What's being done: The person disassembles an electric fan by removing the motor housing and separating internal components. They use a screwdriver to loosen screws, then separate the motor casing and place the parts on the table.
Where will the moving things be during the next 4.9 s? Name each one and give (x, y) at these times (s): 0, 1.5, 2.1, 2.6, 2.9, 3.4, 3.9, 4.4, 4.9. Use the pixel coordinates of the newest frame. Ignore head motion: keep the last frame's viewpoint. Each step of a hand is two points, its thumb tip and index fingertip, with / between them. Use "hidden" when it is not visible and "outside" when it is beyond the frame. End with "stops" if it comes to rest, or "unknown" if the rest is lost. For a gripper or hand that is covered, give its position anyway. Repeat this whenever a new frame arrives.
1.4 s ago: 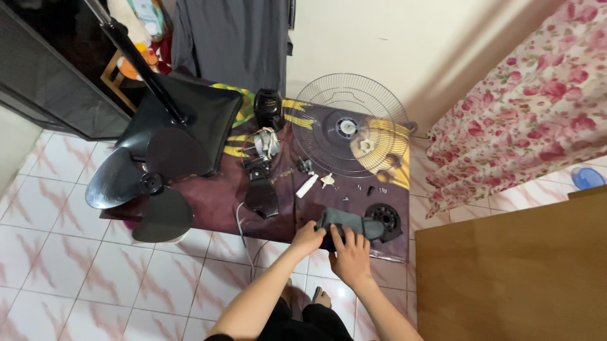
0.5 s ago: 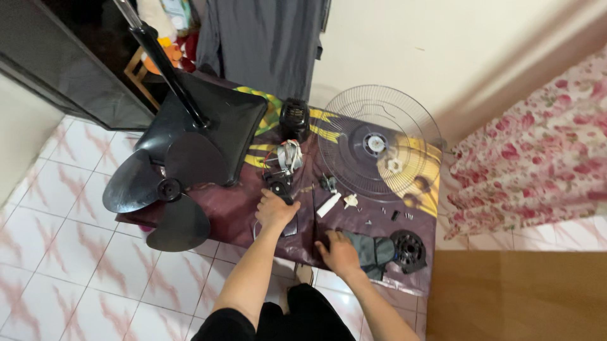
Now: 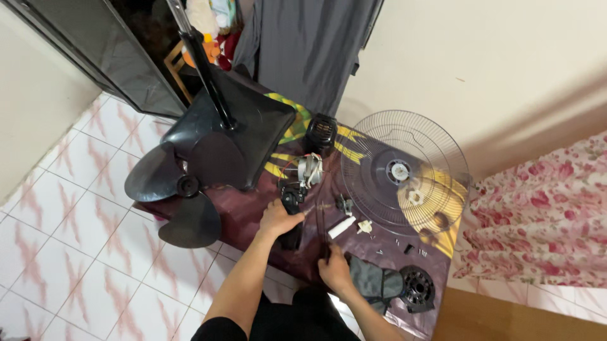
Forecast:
long screwdriver with dark red handle: (323, 237) (332, 223) (350, 227) (341, 225) (345, 227) (340, 227) (337, 233) (335, 235) (323, 236)
left hand: (304, 218)/(279, 203) (276, 202)/(270, 190) (283, 189)/(281, 180) (296, 209)/(286, 184) (292, 201)/(290, 184) (291, 198)/(290, 180) (291, 196)/(292, 176) (290, 197)/(287, 172) (289, 185)/(276, 176)
right hand: (324, 258)/(332, 242) (327, 224)/(341, 220) (351, 230)/(363, 231) (349, 227)/(359, 227) (351, 229)/(363, 229) (349, 233)/(358, 231) (346, 239)/(356, 237) (343, 243)/(352, 243) (312, 250)/(321, 246)

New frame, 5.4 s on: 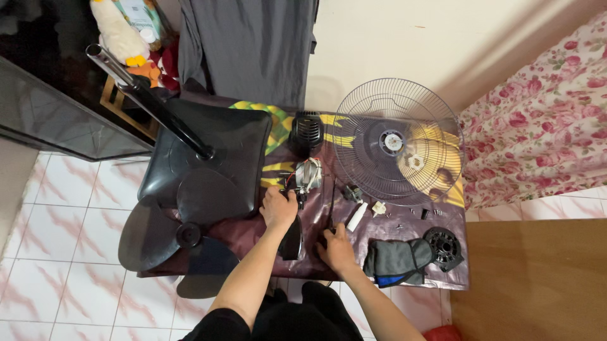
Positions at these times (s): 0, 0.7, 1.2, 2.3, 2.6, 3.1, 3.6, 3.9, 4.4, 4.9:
left hand: (293, 192)/(277, 188) (320, 173)/(311, 172) (309, 170)/(304, 171) (309, 188)/(301, 183) (306, 184)/(301, 182) (311, 185)/(300, 184) (310, 193)/(299, 187) (304, 235)/(296, 216) (302, 248)/(297, 224) (302, 239)/(301, 229)
right hand: (317, 246)/(324, 234) (320, 242)/(324, 226) (321, 243)/(324, 227) (321, 244)/(325, 227) (321, 245)/(324, 228) (320, 244)/(324, 228) (321, 241)/(324, 225) (320, 242)/(328, 221) (337, 257)/(347, 243) (375, 256)/(382, 249)

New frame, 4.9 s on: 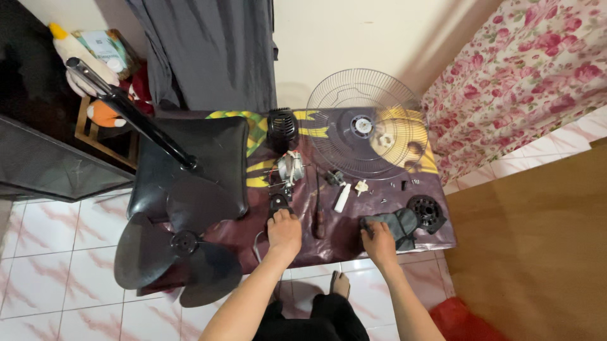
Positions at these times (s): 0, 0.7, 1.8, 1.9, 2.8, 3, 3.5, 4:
grey and blue cloth pouch: (391, 230) (396, 239) (394, 242) (390, 241) (387, 233) (390, 234) (438, 232) (438, 232)
small metal gearbox casing: (334, 177) (334, 177) (334, 177) (334, 177) (333, 179) (342, 184) (408, 194) (417, 193)
left hand: (292, 228)/(289, 219) (305, 228)/(297, 217) (310, 231)/(300, 218) (321, 225)/(310, 212) (346, 185)/(329, 174) (356, 192)/(341, 176) (437, 211)/(426, 176) (459, 212)/(437, 175)
right hand: (363, 230)/(368, 223) (370, 241)/(373, 224) (371, 234)/(372, 214) (372, 227)/(373, 209) (384, 227)/(382, 219) (388, 226)/(385, 217) (426, 203)/(423, 184) (430, 199)/(424, 193)

